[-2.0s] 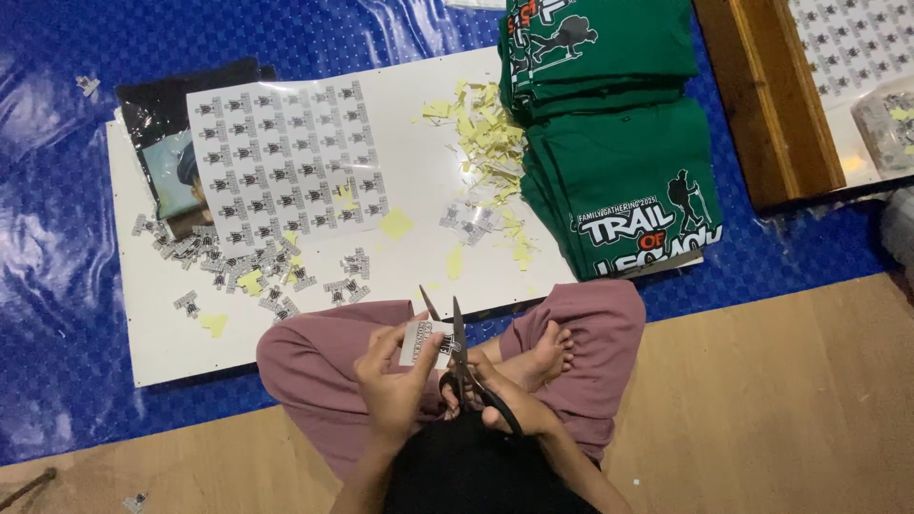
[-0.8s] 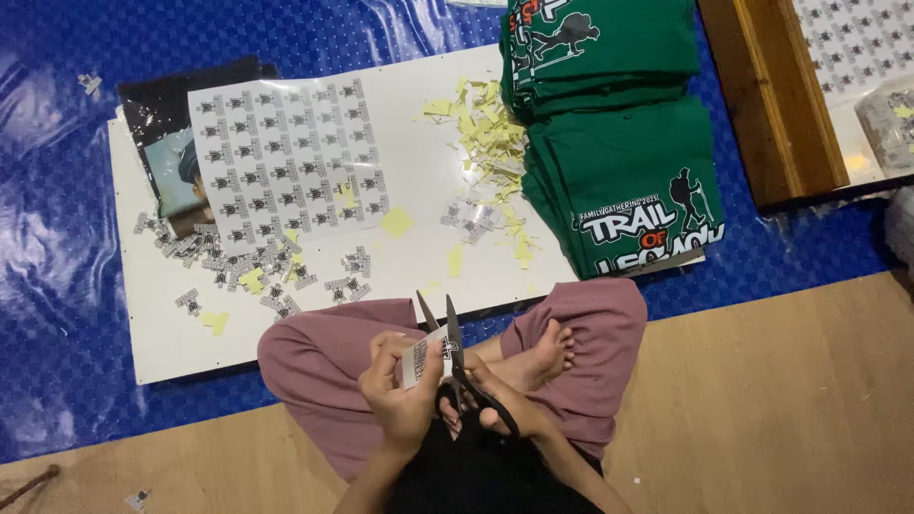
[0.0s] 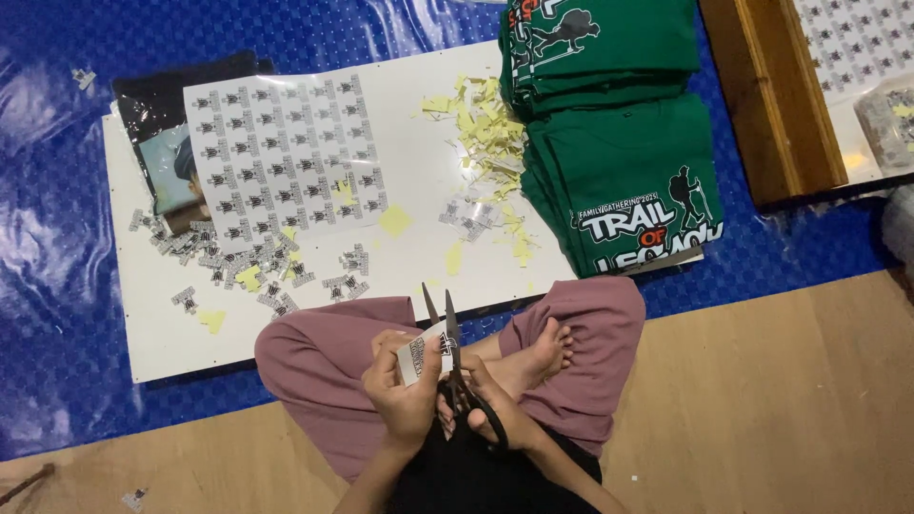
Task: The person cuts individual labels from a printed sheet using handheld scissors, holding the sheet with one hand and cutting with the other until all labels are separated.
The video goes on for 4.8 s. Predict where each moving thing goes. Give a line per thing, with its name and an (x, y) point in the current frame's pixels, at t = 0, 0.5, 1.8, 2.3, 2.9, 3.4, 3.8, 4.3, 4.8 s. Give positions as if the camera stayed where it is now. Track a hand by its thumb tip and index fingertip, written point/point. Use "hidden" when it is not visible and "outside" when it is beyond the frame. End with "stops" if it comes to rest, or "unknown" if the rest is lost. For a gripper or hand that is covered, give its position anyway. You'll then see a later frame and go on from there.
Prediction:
black-handled scissors: (456, 366) (452, 366) (510, 303) (477, 330) (451, 352) stops
small printed label: (426, 353) (423, 352) (466, 317) (429, 298) (432, 306) (432, 308) stops
left hand: (432, 338)/(425, 354) (429, 337)/(424, 356) (459, 331)/(459, 338) (418, 312)/(417, 332) (429, 328)/(423, 340) (425, 327)/(426, 346) (428, 330)/(428, 344) stops
right hand: (478, 421)/(440, 363) (473, 422)/(440, 368) (469, 324)/(485, 300) (459, 372)/(461, 337) (461, 409)/(439, 363) (493, 415)/(442, 367) (487, 418)/(439, 365) (491, 418)/(438, 377) (493, 420)/(441, 379)

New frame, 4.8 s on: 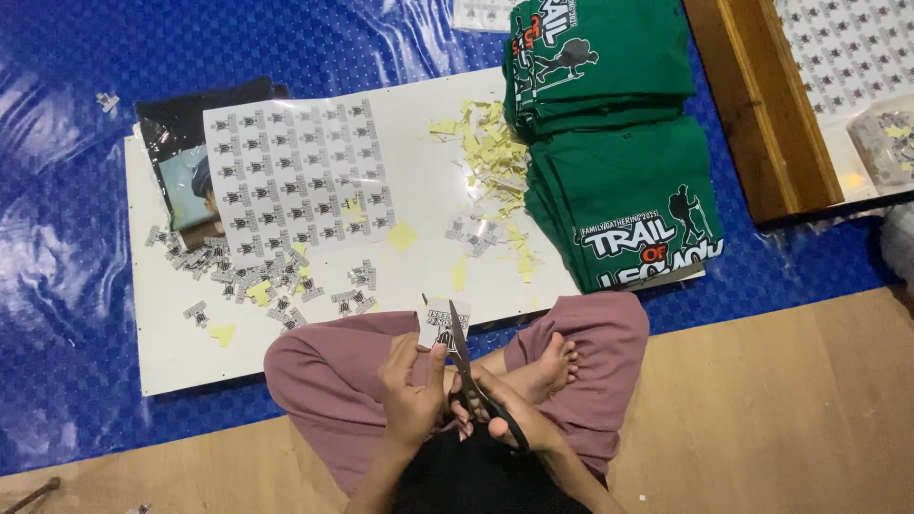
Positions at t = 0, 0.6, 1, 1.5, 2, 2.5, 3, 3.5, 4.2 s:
left hand: (440, 346)/(439, 351) (439, 349)/(435, 362) (439, 346)/(441, 356) (439, 347)/(441, 356) (437, 348)/(443, 353) (447, 353)/(450, 361) (451, 356)/(453, 367) (450, 355)/(451, 368) (454, 351)/(459, 356)
right hand: (502, 429)/(450, 390) (496, 429)/(449, 396) (493, 428)/(441, 385) (485, 427)/(439, 364) (477, 427)/(440, 390) (488, 428)/(446, 388) (498, 430)/(449, 373) (500, 425)/(450, 361) (490, 417)/(449, 375)

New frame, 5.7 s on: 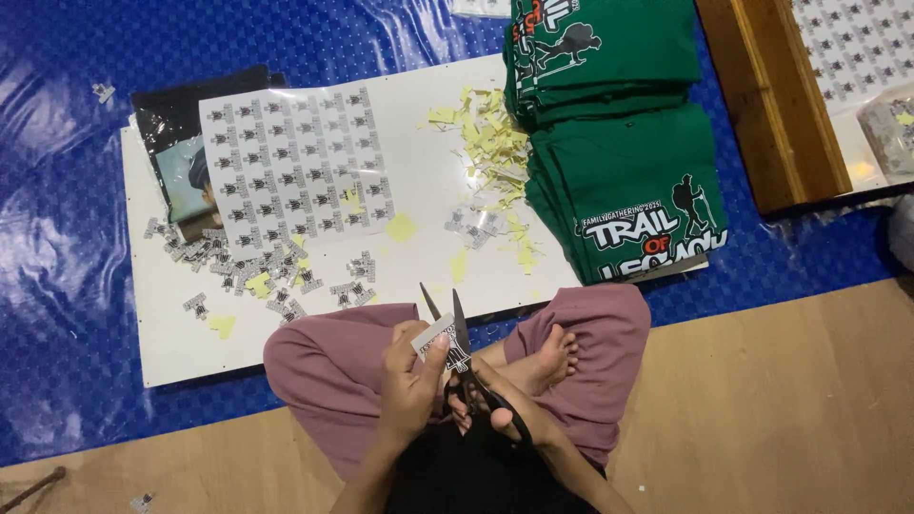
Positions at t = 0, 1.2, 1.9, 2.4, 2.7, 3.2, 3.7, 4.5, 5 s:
small printed label: (441, 344) (447, 343) (445, 350) (448, 351) (449, 347) (450, 346) (451, 344) (426, 328) (430, 329)
left hand: (441, 338)/(439, 361) (440, 337)/(438, 355) (438, 342)/(437, 361) (442, 341)/(427, 365) (443, 340)/(439, 357) (443, 341)/(439, 359) (439, 339)/(440, 359) (418, 330)/(409, 364) (423, 331)/(404, 371)
right hand: (508, 419)/(445, 380) (494, 406)/(440, 362) (493, 415)/(438, 378) (500, 410)/(445, 387) (484, 414)/(436, 376) (478, 415)/(442, 390) (463, 411)/(444, 385) (463, 424)/(436, 372) (467, 424)/(436, 384)

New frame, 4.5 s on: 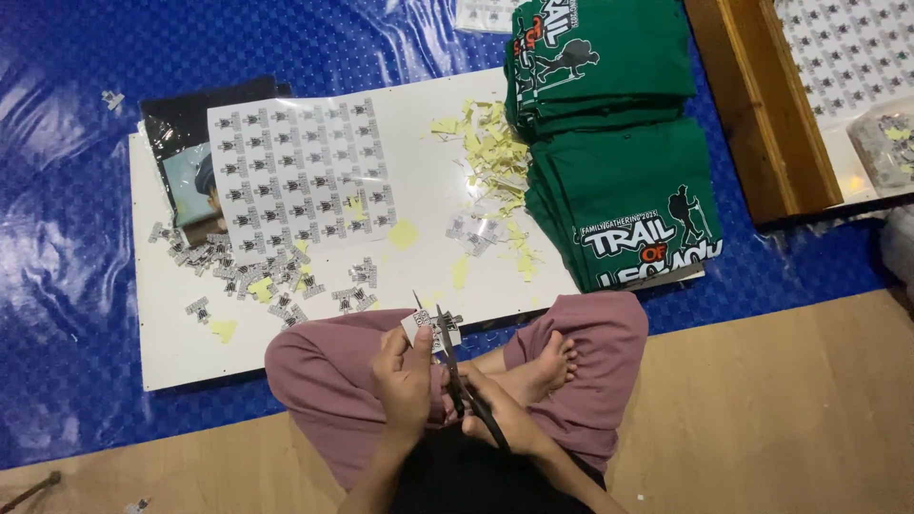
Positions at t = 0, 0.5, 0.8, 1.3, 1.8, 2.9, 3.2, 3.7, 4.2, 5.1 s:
small printed label: (430, 330) (433, 330) (434, 332) (433, 333) (439, 339) (441, 339) (443, 340) (441, 341) (444, 347) (449, 353)
left hand: (422, 331)/(412, 365) (427, 332)/(408, 371) (428, 335)/(410, 372) (427, 335)/(417, 369) (432, 338)/(417, 376) (436, 340)/(417, 375) (440, 340)/(432, 371) (437, 343)/(433, 370) (441, 350)/(444, 351) (451, 352)/(443, 377)
right hand: (466, 423)/(438, 374) (470, 424)/(439, 385) (476, 428)/(441, 392) (478, 426)/(440, 391) (488, 429)/(441, 392) (485, 427)/(441, 392) (487, 428)/(442, 391) (486, 426)/(440, 389) (501, 424)/(443, 369) (491, 427)/(445, 365)

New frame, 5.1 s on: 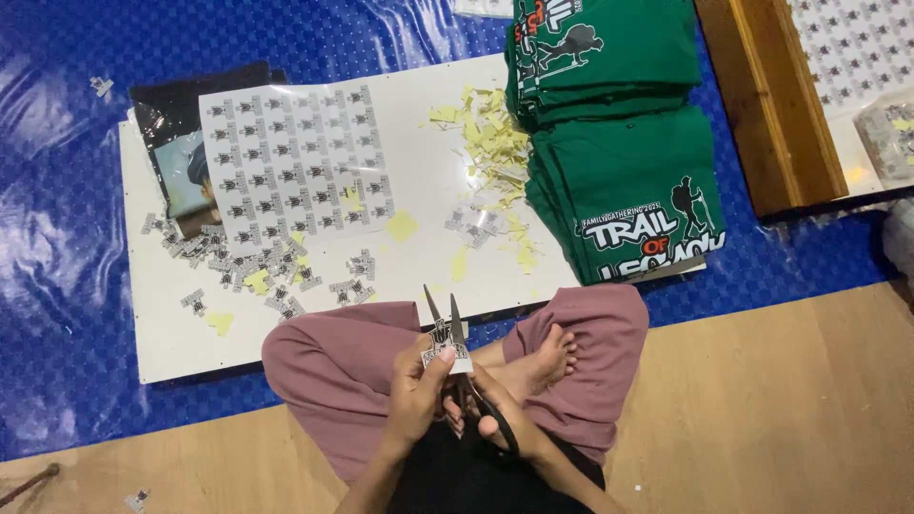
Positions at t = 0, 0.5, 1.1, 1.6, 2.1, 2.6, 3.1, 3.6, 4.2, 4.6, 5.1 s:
small printed label: (447, 350) (445, 353) (446, 354) (447, 358) (447, 361) (447, 358) (452, 358) (455, 356) (456, 357) (462, 360) (470, 355)
right hand: (490, 426)/(443, 362) (496, 430)/(438, 358) (490, 432)/(445, 358) (492, 431)/(445, 357) (495, 433)/(439, 365) (491, 429)/(443, 371) (499, 429)/(445, 361) (496, 430)/(442, 366) (489, 429)/(442, 366) (488, 429)/(450, 419) (474, 427)/(456, 412)

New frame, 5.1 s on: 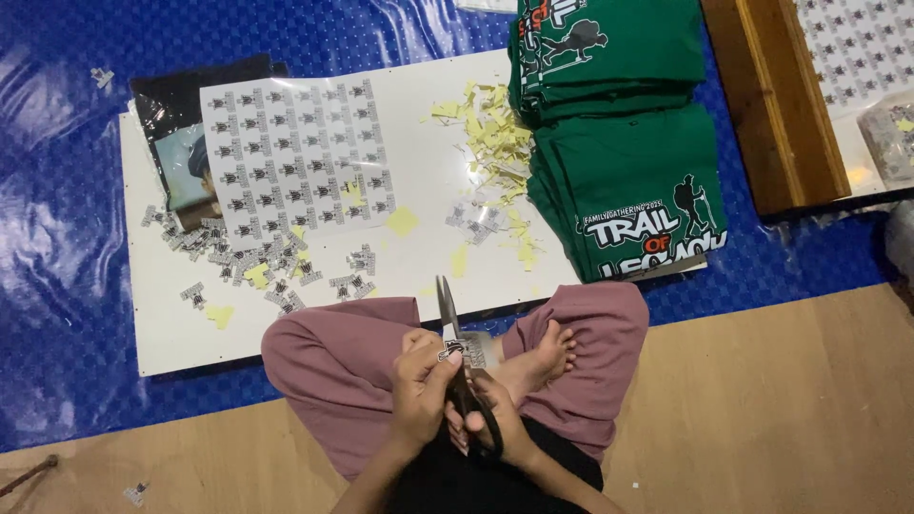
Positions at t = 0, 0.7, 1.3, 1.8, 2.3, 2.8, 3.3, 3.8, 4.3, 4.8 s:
black-handled scissors: (458, 366) (520, 325) (466, 365) (467, 363) (467, 362) (464, 363) (461, 362) (459, 364) (458, 365) (519, 311)
small printed label: (470, 351) (464, 360) (447, 346) (458, 353) (458, 352) (458, 354) (459, 353) (461, 354) (448, 358) (462, 354)
left hand: (454, 353)/(438, 384) (457, 345)/(440, 371) (433, 333)/(431, 344) (446, 341)/(440, 352) (445, 341)/(441, 353) (446, 341)/(438, 354) (447, 343)/(439, 356) (447, 341)/(441, 355) (437, 341)/(433, 352) (454, 350)/(454, 355)
right hand: (474, 422)/(456, 408) (472, 363)/(493, 339) (468, 420)/(451, 356) (470, 415)/(450, 353) (472, 413)/(449, 352) (471, 414)/(443, 366) (472, 413)/(443, 398) (469, 410)/(438, 374) (475, 417)/(435, 375) (478, 346)/(498, 325)

